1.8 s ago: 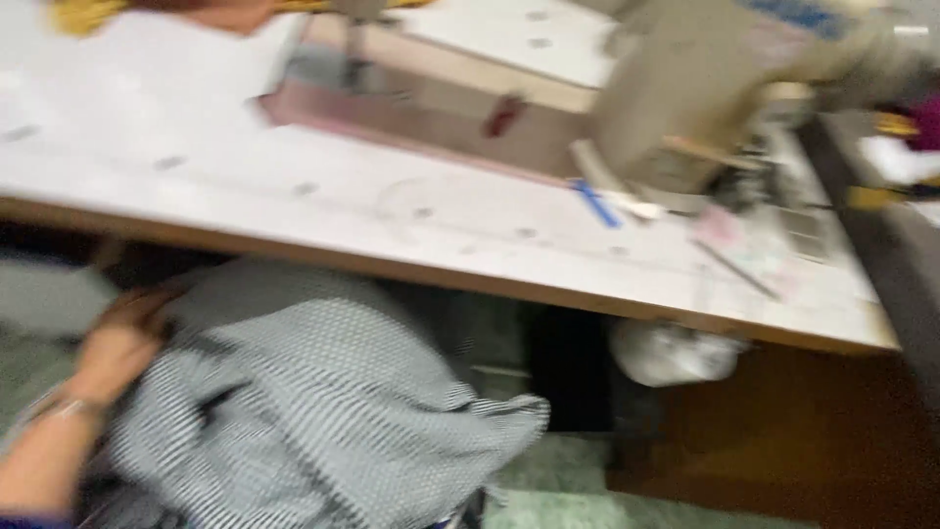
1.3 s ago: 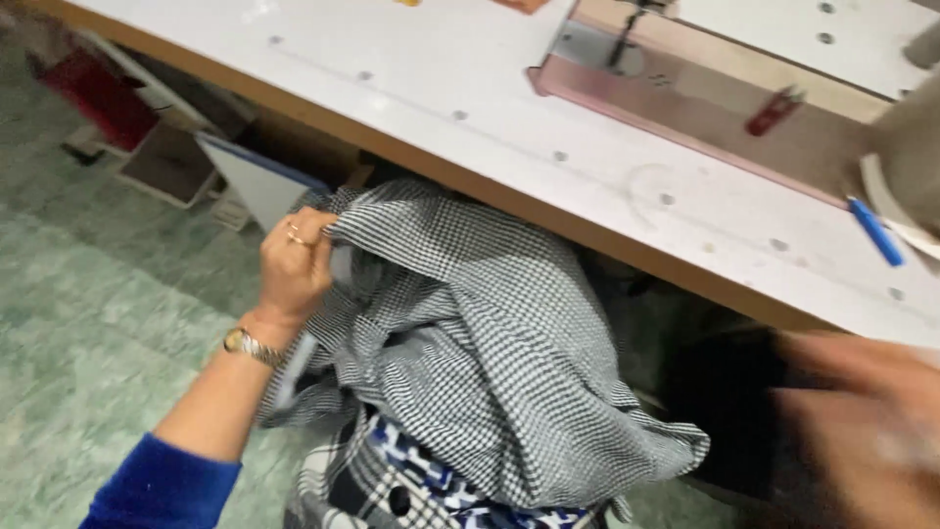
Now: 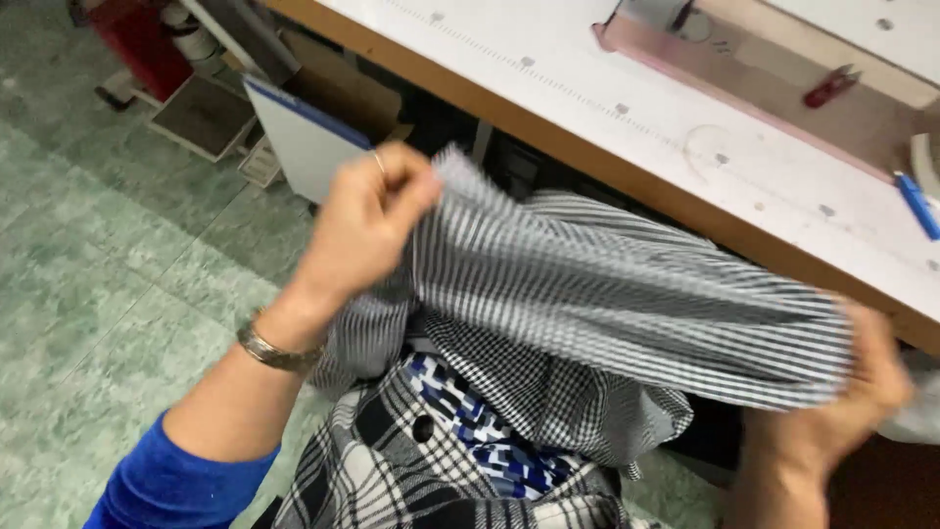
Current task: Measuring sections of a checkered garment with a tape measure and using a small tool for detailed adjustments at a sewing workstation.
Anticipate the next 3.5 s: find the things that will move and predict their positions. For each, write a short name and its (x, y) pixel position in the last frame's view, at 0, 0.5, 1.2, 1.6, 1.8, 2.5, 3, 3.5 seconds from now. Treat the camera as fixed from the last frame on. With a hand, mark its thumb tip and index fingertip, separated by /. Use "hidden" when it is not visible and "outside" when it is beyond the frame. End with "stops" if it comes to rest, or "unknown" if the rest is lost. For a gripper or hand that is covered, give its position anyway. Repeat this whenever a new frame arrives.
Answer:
black-and-white checkered garment: (566, 309) (628, 312) (615, 311) (613, 309) (639, 310) (595, 313) (575, 303) (616, 328)
left hand: (438, 176)/(434, 194) outside/(929, 246) (639, 446)/(643, 443) (572, 301)/(584, 301) (522, 225)/(535, 217) (601, 357)/(625, 310) (572, 449)/(591, 415) (601, 213)/(615, 204)
right hand: (804, 307)/(808, 295) (759, 528)/(769, 473) (848, 347)/(835, 339) (792, 359)/(808, 339) (814, 342)/(833, 328) (853, 315)/(853, 293) (760, 364)/(766, 362) (816, 374)/(831, 358)

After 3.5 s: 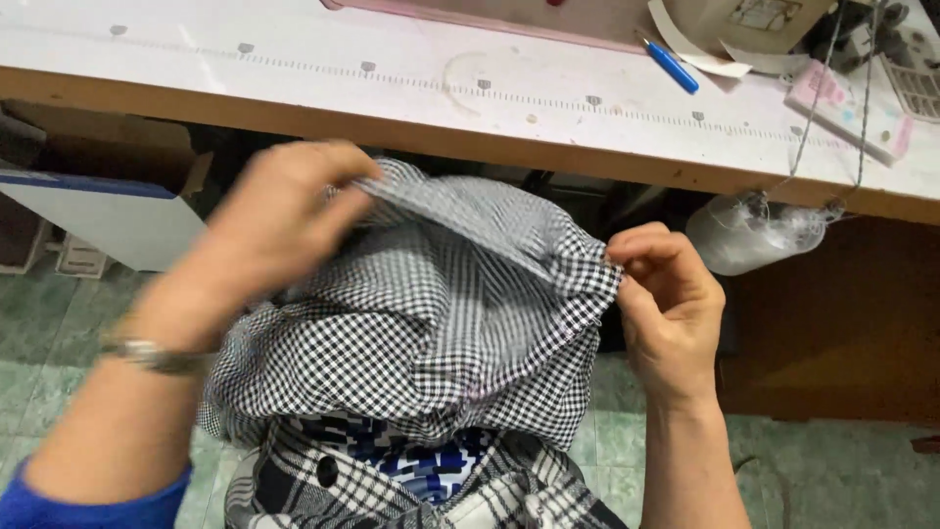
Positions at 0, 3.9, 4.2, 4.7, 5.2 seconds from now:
black-and-white checkered garment: (426, 309) (355, 294) (349, 300) stops
left hand: (368, 198)/(379, 182) (407, 337)/(405, 323) (403, 327)/(406, 306) (404, 311)/(412, 279) (384, 378)/(369, 347)
right hand: (612, 273)/(617, 255) (782, 370)/(769, 402) (546, 271)/(536, 277) (479, 270)/(472, 265) (506, 200)/(503, 202)

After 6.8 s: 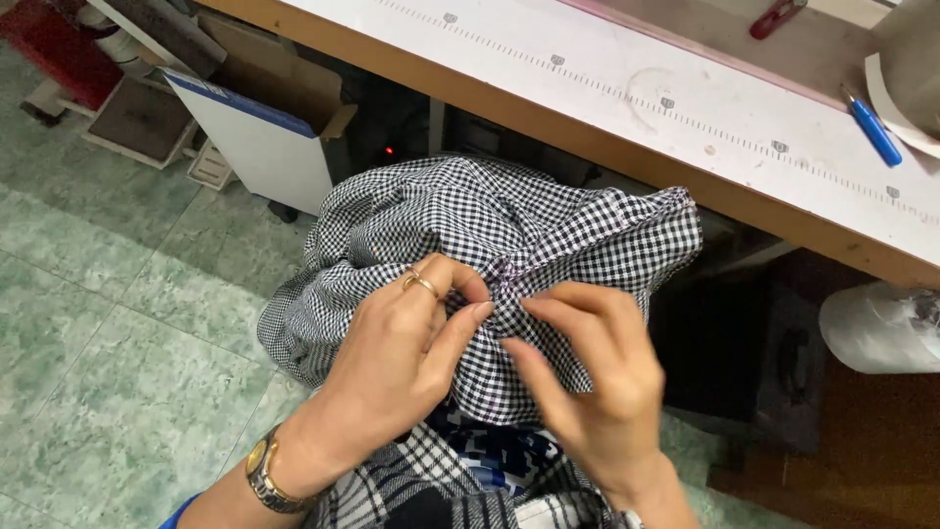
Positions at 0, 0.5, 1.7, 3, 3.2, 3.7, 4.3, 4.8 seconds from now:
black-and-white checkered garment: (463, 279) (464, 280) (494, 230) (487, 253) stops
blue seam ripper: (874, 129) (874, 129) hidden (648, 310) stops
left hand: (481, 310)/(477, 309) (482, 298)/(487, 296) (520, 266)/(505, 283) (549, 285)/(546, 261) (551, 285)/(563, 253) (552, 282)/(556, 265) (529, 270)/(542, 259) (552, 294)/(528, 261)
right hand: (516, 334)/(540, 302) (527, 309)/(526, 308) (836, 124)/(845, 111) (578, 280)/(577, 279) (582, 278)/(581, 283) (587, 273)/(581, 276) (594, 265)/(591, 271) (592, 268)/(589, 274)

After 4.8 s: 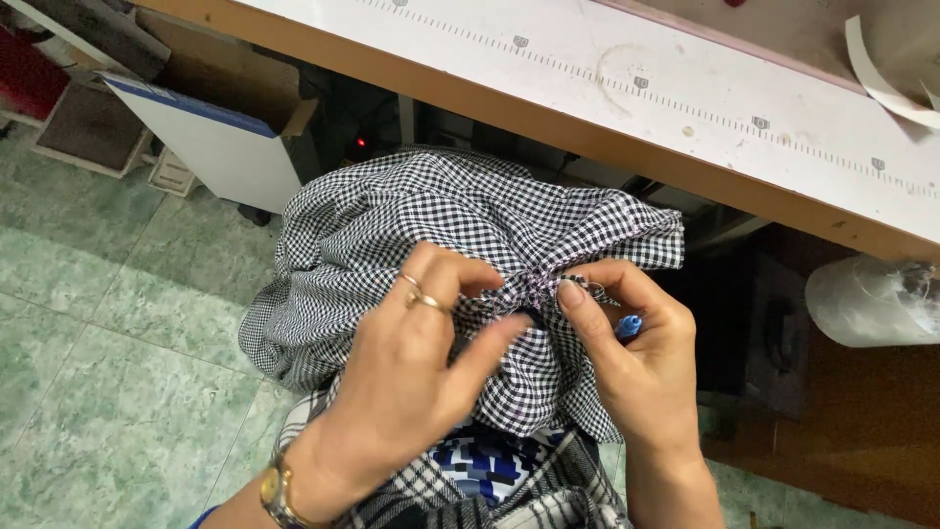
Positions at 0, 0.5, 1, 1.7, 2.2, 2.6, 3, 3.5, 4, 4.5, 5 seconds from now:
black-and-white checkered garment: (455, 279) (453, 275) (448, 283) (428, 297) (429, 300) (434, 297) (445, 295) (460, 297) (449, 295) (458, 293) (453, 303)
blue seam ripper: (629, 326) (639, 332) (632, 316) (625, 329) (627, 332) (617, 337) (587, 318) (669, 296) stops
left hand: (521, 324)/(494, 288) (551, 390)/(469, 318) (459, 336)/(447, 280) (431, 348)/(416, 340) (468, 405)/(466, 389) (383, 326)/(382, 294) (365, 337)/(369, 315) (273, 280)/(295, 296) (459, 402)/(426, 370) (364, 359)/(382, 343) (390, 396)/(404, 348)
right hand: (565, 287)/(563, 292) (573, 288)/(573, 285) (569, 274)/(572, 278) (564, 283)/(565, 283) (570, 302)/(574, 304) (553, 311)/(551, 305) (526, 289)/(545, 309) (629, 261)/(645, 305) (626, 248)/(634, 287) (629, 247)/(634, 280) (629, 241)/(627, 270)

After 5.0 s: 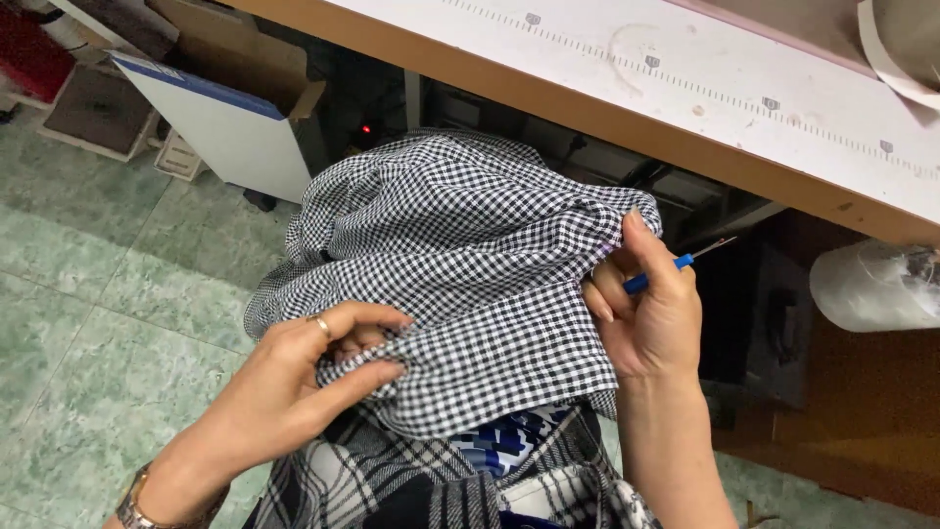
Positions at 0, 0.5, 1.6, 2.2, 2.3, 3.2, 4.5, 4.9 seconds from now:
black-and-white checkered garment: (455, 279) (451, 284) (483, 277) (487, 268) (486, 268) (487, 267) (497, 262) (507, 258)
blue seam ripper: (665, 269) (663, 273) (677, 295) (670, 314) (668, 314) (659, 324) (624, 336) (676, 342)
left hand: (393, 368)/(407, 323) (366, 388)/(395, 352) (520, 303)/(535, 281) (523, 303)/(549, 276) (523, 303)/(549, 276) (522, 302)/(550, 278) (554, 291)/(565, 254) (567, 285)/(599, 243)
right hand: (631, 221)/(628, 249) (627, 224)/(628, 263) (631, 246)/(640, 311) (601, 279)/(596, 278) (597, 281)/(598, 275) (593, 284)/(601, 288) (563, 305)/(584, 292) (630, 298)/(635, 287)

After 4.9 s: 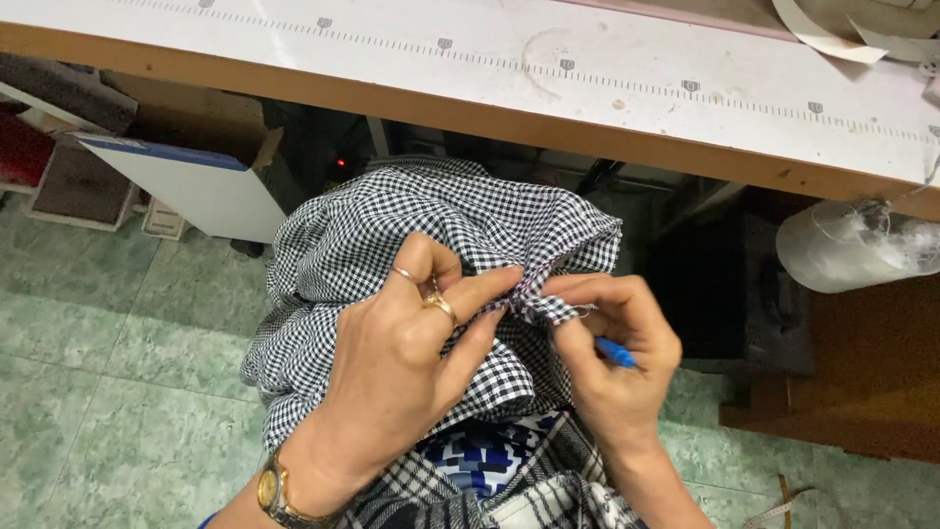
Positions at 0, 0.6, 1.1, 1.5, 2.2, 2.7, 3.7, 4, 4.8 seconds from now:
black-and-white checkered garment: (433, 294) (432, 289) (431, 292) (426, 301) (422, 304) (424, 305) (428, 305) (423, 308) (414, 307)
blue seam ripper: (614, 351) (607, 353) (618, 337) (616, 324) (587, 348) (595, 339) (593, 337) (586, 331) hidden
left hand: (493, 312)/(514, 268) (514, 299)/(507, 267) (519, 304)/(513, 275) (497, 305)/(479, 286) (497, 317)/(493, 309) (498, 310)/(492, 275) (495, 318)/(481, 310) (496, 304)/(493, 315) (495, 294)/(490, 317)
right hand: (565, 313)/(566, 302) (533, 308)/(556, 295) (546, 295)/(553, 294) (539, 296)/(540, 291) (513, 308)/(522, 304) (522, 304)/(524, 306) (523, 303)/(522, 310) (527, 295)/(529, 293) (538, 331)/(525, 284)

